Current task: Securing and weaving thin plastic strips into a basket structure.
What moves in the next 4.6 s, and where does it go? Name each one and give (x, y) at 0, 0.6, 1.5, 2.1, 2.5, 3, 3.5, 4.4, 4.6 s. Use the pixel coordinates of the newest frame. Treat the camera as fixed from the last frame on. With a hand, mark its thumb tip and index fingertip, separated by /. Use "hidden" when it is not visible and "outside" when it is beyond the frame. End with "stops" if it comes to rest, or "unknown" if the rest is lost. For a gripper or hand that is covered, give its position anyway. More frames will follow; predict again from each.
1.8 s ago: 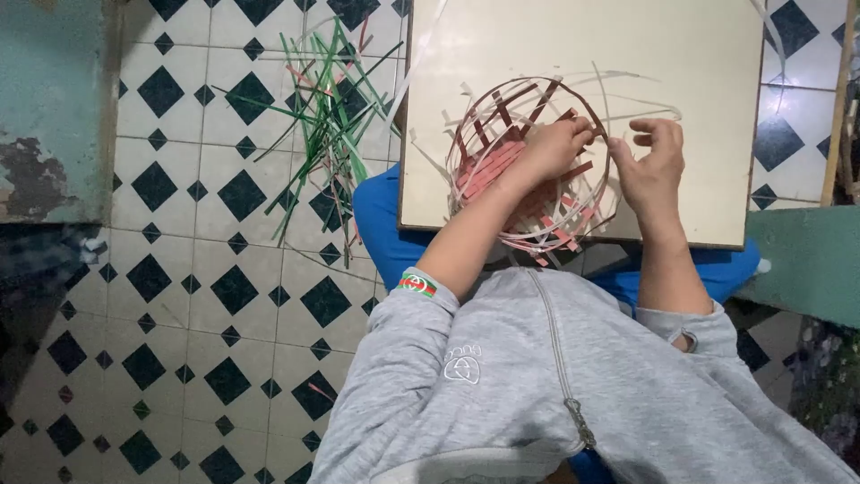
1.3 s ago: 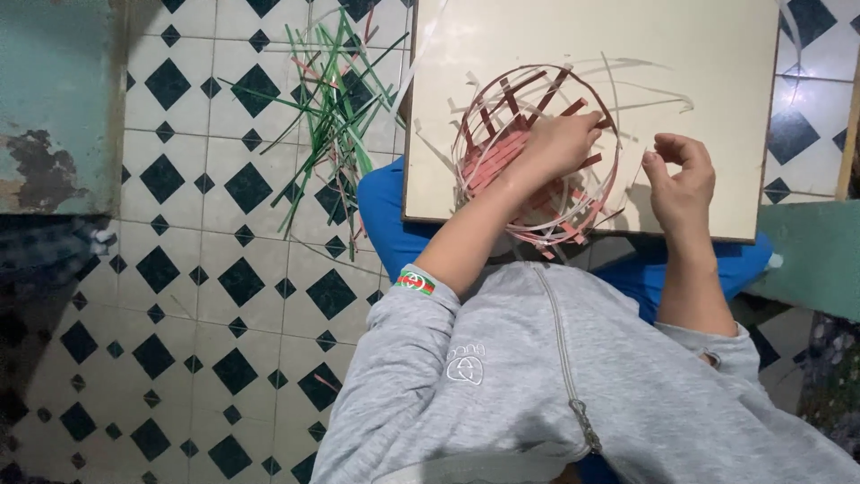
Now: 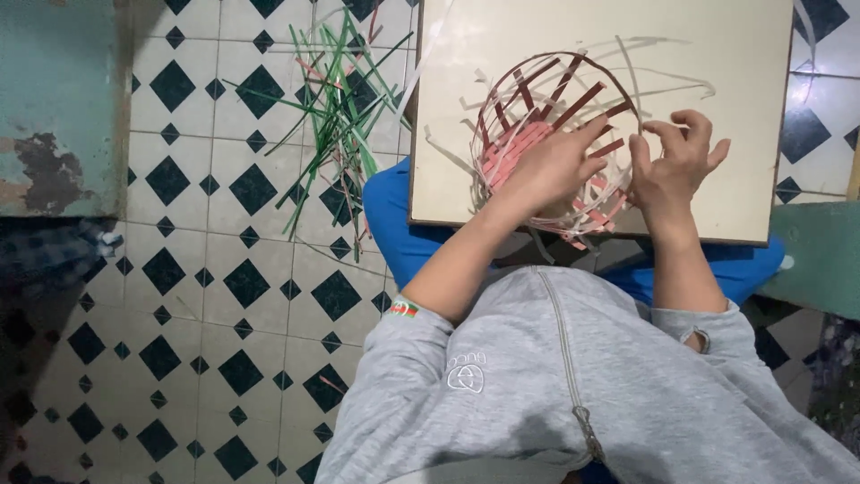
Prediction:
left hand: (605, 161)/(606, 116) (588, 211)/(574, 194) (584, 213)/(567, 199) (583, 214)/(564, 206) (582, 214)/(561, 209) (579, 212)/(566, 196) (572, 140)/(577, 159) (586, 94)/(582, 80) (587, 93)/(589, 101)
right hand: (638, 135)/(642, 132) (636, 91)/(632, 75) (625, 79)/(615, 85) (628, 90)/(618, 86) (628, 90)/(612, 80) (637, 100)/(621, 90) (682, 134)/(677, 125) (606, 92)/(601, 79) (610, 88)/(602, 78)

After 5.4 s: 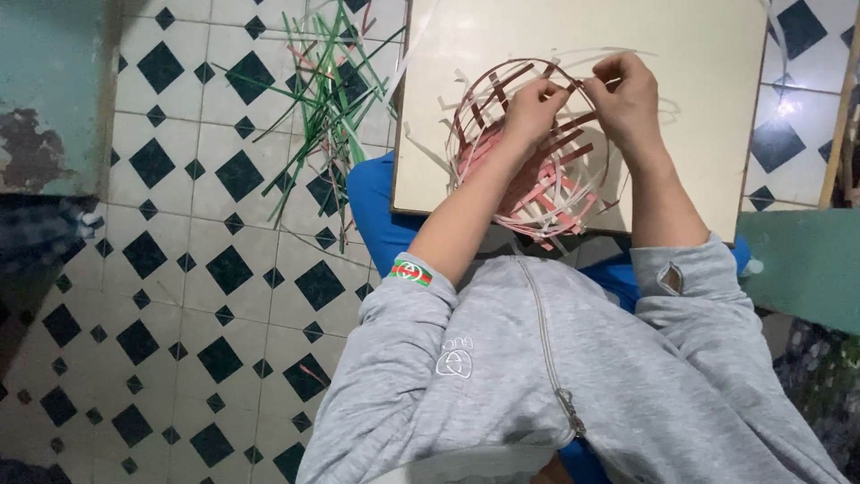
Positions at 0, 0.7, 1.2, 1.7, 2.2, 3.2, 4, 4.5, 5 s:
pink and white woven basket: (532, 148) (532, 148) (539, 140) (558, 149) (561, 169) (561, 164) (565, 166) (569, 168) (562, 163)
long pink plastic strip: hidden hidden hidden (664, 97) (624, 94) (619, 91) (703, 155) (723, 187) hidden
left hand: (565, 91)/(564, 100) (566, 109)/(557, 78) (497, 67)/(487, 37) (486, 163)/(461, 111) (545, 174)/(543, 146) (619, 230)/(600, 187) (614, 235)/(597, 189) (619, 236)/(600, 192) (611, 233)/(591, 196)
right hand: (591, 79)/(596, 73) (564, 90)/(571, 75) (624, 103)/(648, 60) (639, 164)/(658, 130) (637, 103)/(649, 79) (614, 86)/(602, 83) (705, 156)/(695, 156) (711, 192)/(729, 172) (639, 177)/(650, 179)

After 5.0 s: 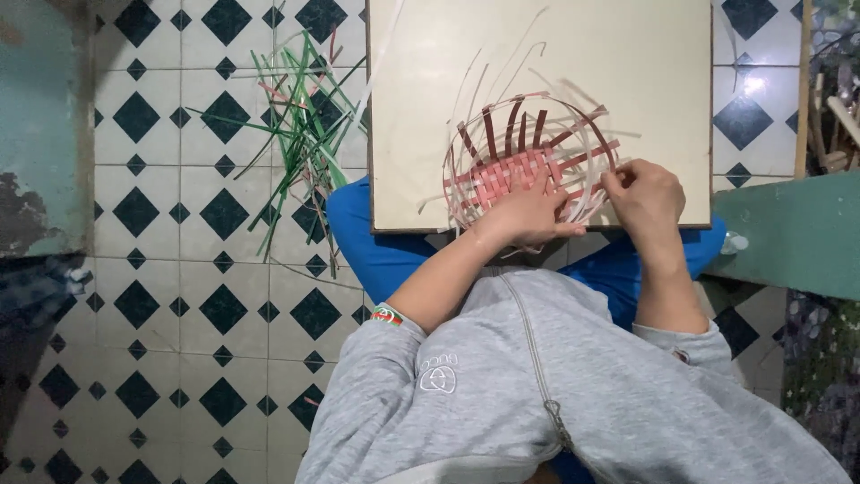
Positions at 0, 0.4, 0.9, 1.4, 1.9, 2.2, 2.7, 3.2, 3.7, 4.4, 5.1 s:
right hand: (607, 173)/(618, 173) (606, 181)/(613, 182) (604, 166)/(636, 144) (603, 137)/(609, 153) (636, 104)/(629, 121) (611, 125)/(607, 135) (599, 102)/(597, 114) (577, 107)/(584, 117) (593, 96)/(620, 59) (631, 110)/(629, 110) (671, 178)/(672, 172)

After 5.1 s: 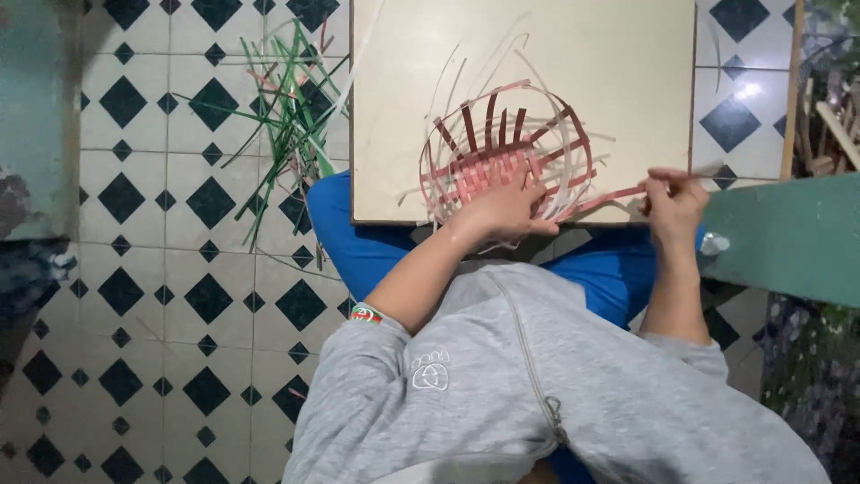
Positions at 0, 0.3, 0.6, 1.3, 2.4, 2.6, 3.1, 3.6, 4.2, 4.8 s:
pink and white woven basket: (505, 161) (503, 170) (503, 175) (503, 166) (510, 174) (508, 171) (499, 149) (489, 135) (476, 136) (480, 128)
long pink plastic strip: (634, 192) (631, 195) (614, 200) (644, 225) (634, 203) (629, 206) (619, 186) (628, 177) (617, 164) (589, 177)
left hand: (561, 234)/(542, 189) (556, 231)/(544, 191) (553, 237)/(539, 202) (556, 234)/(534, 209) (517, 106)/(500, 103) (493, 89)/(502, 101) (488, 69)/(474, 80) (493, 95)/(466, 23) (493, 206)/(484, 203) (521, 202)/(498, 199)
right hand: (648, 179)/(649, 173) (644, 198)/(644, 186) (635, 211)/(628, 204) (686, 259)/(690, 235) (670, 201)/(673, 183) (658, 205)/(660, 191) (633, 204)/(652, 183) (679, 203)/(679, 180) (681, 175)/(693, 156) (609, 163)/(603, 166)

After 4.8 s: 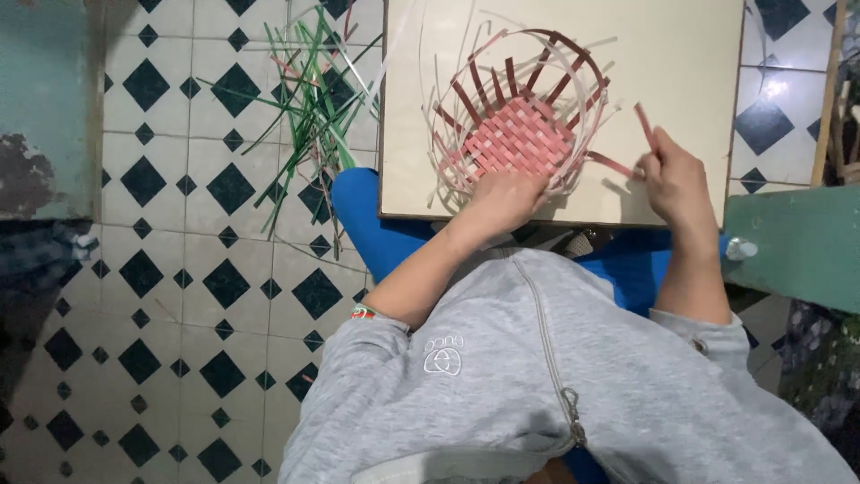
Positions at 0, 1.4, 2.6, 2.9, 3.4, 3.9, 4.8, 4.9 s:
pink and white woven basket: (520, 118) (526, 123) (541, 135) stops
long pink plastic strip: (630, 173) (689, 156) (659, 232) (659, 201) (649, 195) (647, 201) (625, 183) (616, 166)
left hand: (559, 196)/(533, 192) (530, 208)/(539, 192) (563, 186)/(547, 177) (581, 173)/(578, 151) (573, 166)/(587, 120) (575, 160)/(576, 133) (579, 157)/(574, 103) (576, 160)/(570, 105)
right hand: (653, 159)/(647, 163) (729, 143)/(713, 138) (652, 196)/(647, 190) (646, 153)/(641, 150) (639, 151)/(618, 138) (622, 151)/(619, 148) (603, 149)/(602, 150) (602, 154)/(597, 156)

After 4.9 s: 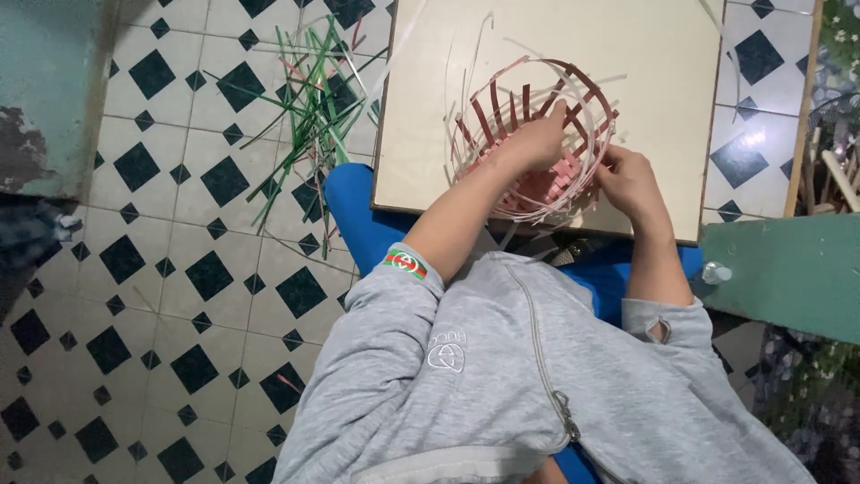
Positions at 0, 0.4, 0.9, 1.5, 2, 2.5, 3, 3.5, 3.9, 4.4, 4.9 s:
pink and white woven basket: (535, 140) (536, 137) (539, 137) (538, 138) (541, 139) (539, 139) (544, 140) (545, 108) (542, 106) (533, 104) (531, 123)
long pink plastic strip: (602, 172) (613, 181) (609, 189) (589, 195) (609, 149) (603, 135) hidden hidden hidden hidden hidden
left hand: (565, 164)/(562, 113) (562, 170)/(568, 132) (561, 173)/(571, 119) (560, 164)/(572, 113) (562, 172)/(576, 111) (573, 165)/(561, 133) (509, 113)/(487, 67) (483, 67)/(525, 30) (534, 46)/(598, 25) (534, 164)/(539, 154) (524, 182)/(531, 157)
right hand: (589, 159)/(585, 162) (593, 155)/(592, 159) (590, 162)/(598, 164) (594, 165)/(598, 153) (622, 156)/(617, 142) (615, 145)/(607, 137) (612, 141)/(607, 135) (586, 174)/(583, 158) (511, 228)/(530, 182) (597, 189)/(601, 184) (564, 151)/(567, 156)

